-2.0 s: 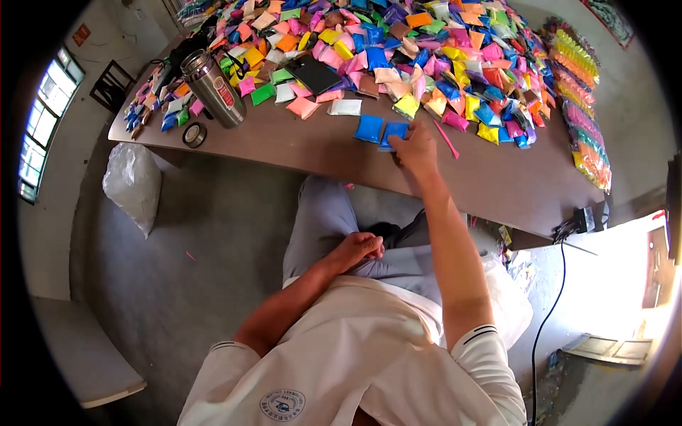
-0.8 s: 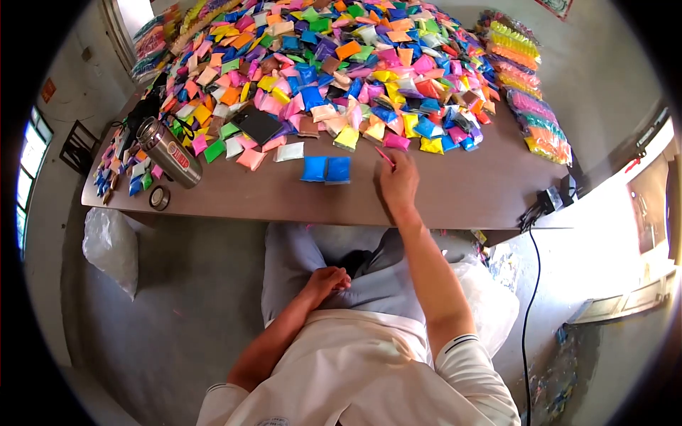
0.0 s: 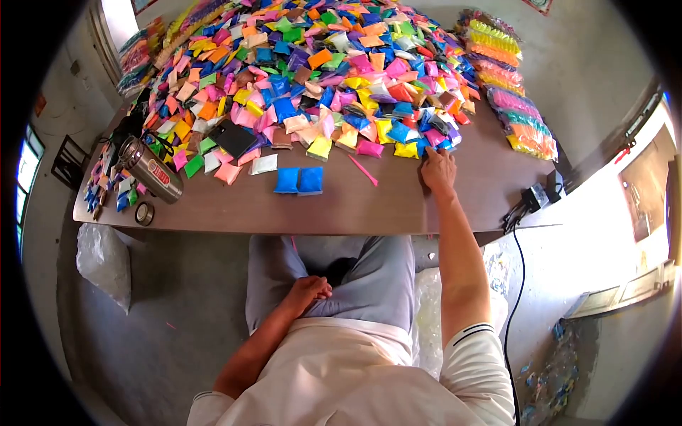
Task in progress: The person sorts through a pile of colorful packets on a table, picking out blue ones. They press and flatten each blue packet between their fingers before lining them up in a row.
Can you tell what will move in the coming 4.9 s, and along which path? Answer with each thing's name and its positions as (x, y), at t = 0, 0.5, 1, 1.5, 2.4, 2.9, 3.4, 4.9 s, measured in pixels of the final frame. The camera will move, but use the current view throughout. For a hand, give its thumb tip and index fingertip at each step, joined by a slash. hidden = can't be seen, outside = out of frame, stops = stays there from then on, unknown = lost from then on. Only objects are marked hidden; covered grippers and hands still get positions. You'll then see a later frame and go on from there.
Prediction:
blue packet: (423, 145) (423, 145) (429, 149) (376, 265) (328, 273) stops
right hand: (430, 161)/(429, 149) (424, 149)/(438, 150) (430, 148)/(437, 149) (380, 274)/(385, 272) (329, 266)/(328, 267) (333, 266)/(329, 266) (335, 262)/(331, 271) (330, 265)/(332, 271)

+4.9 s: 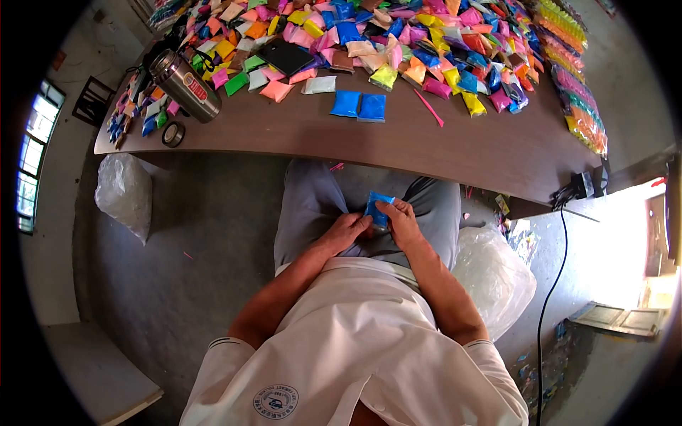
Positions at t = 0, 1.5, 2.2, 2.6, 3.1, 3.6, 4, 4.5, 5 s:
blue packet: (378, 208) (380, 210) (379, 207) (412, 174) (401, 107) (397, 112) stops
right hand: (380, 203)/(381, 209) (378, 207)/(378, 209) (377, 216)/(377, 214) (408, 184)/(413, 180) (399, 112)/(413, 102) (403, 112)/(406, 106) (444, 117)/(447, 114) (468, 97)/(472, 96) (517, 116)/(519, 111)

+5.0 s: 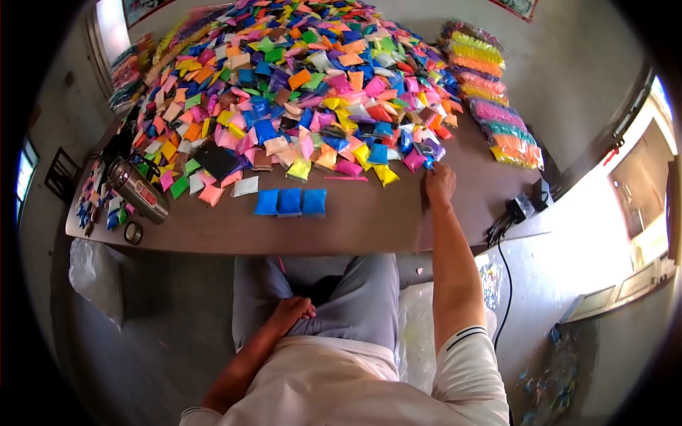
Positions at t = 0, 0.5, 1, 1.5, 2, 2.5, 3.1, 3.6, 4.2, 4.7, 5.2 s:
blue packet: (429, 162) (417, 189) (338, 278) (310, 294) (313, 294) (314, 293) (313, 291) (313, 292) (310, 290) (309, 290) (329, 265)
right hand: (431, 171)/(434, 165) (435, 192)/(433, 195) (361, 285)/(360, 287) (324, 308)/(321, 306) (306, 294)/(303, 293) (311, 292)/(310, 299) (311, 296)/(309, 298) (309, 292)/(308, 292) (306, 290)/(306, 291) (311, 293)/(308, 293) (325, 272)/(331, 263)

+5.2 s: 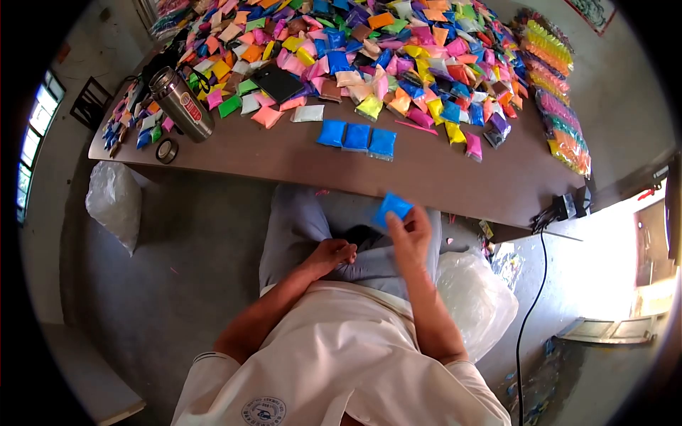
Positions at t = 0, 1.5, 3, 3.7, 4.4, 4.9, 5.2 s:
blue packet: (383, 143) (383, 143) (383, 143) (367, 147) stops
blue packet: (392, 211) (406, 146) hidden (387, 148) (392, 152) stops
right hand: (387, 217)/(394, 208) (344, 141)/(349, 129) (382, 131)/(384, 127) (373, 162)/(384, 143) (480, 126)/(480, 120) (482, 114)/(486, 115) (476, 116)/(484, 117)

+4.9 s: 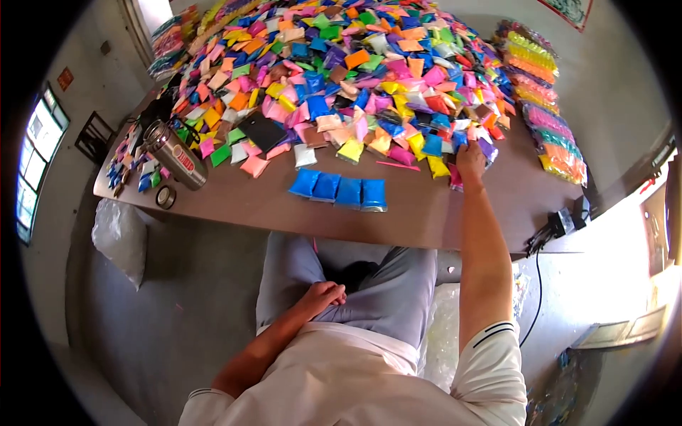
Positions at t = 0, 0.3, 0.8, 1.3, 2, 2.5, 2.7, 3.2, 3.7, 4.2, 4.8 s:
dark blue packet: (459, 140) (459, 140) (469, 140) hidden hidden hidden hidden hidden (458, 157) (461, 156) (385, 270)
light blue packet: (433, 145) (433, 145) (433, 145) (430, 140) (446, 146) (454, 143) (433, 146) stops
right hand: (464, 143)/(469, 142) (459, 145)/(468, 145) (469, 146)/(472, 142) (429, 145)/(439, 142) (440, 154)/(443, 155) (458, 144)/(458, 146) (445, 148)/(446, 151) (442, 147)/(441, 151) (469, 154)/(472, 154) (459, 155)/(471, 151) (384, 272)/(383, 262)

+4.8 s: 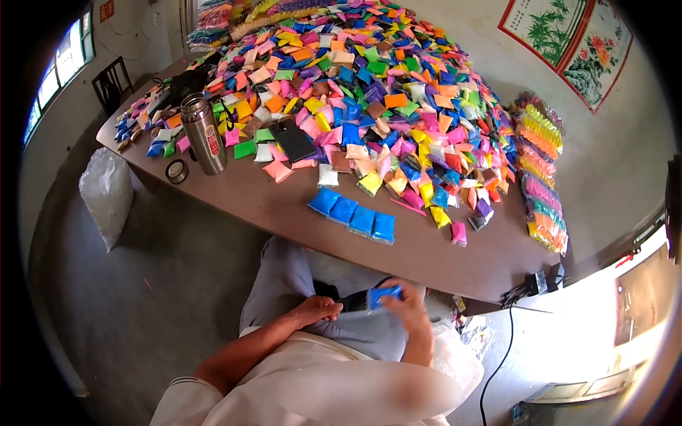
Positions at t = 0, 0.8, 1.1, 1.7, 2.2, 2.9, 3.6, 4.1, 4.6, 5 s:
dark blue packet: (384, 296) (341, 289) (343, 293) (340, 290) (341, 290) (338, 291) (346, 291) (345, 291) (340, 288) (339, 288)
left hand: (340, 306)/(335, 316) (329, 292)/(331, 310) (333, 296)/(334, 311) (334, 298)/(335, 310) (333, 298)/(333, 310) (334, 298)/(336, 310) (330, 293)/(332, 308) stops
right hand: (384, 297)/(384, 289) (343, 288)/(340, 283) (342, 290)/(339, 286) (339, 297)/(334, 296) (342, 293)/(339, 292) (348, 291)/(337, 288) (343, 291)/(347, 290) (347, 290)/(345, 289) (345, 290)/(340, 293) (347, 290)/(337, 292)

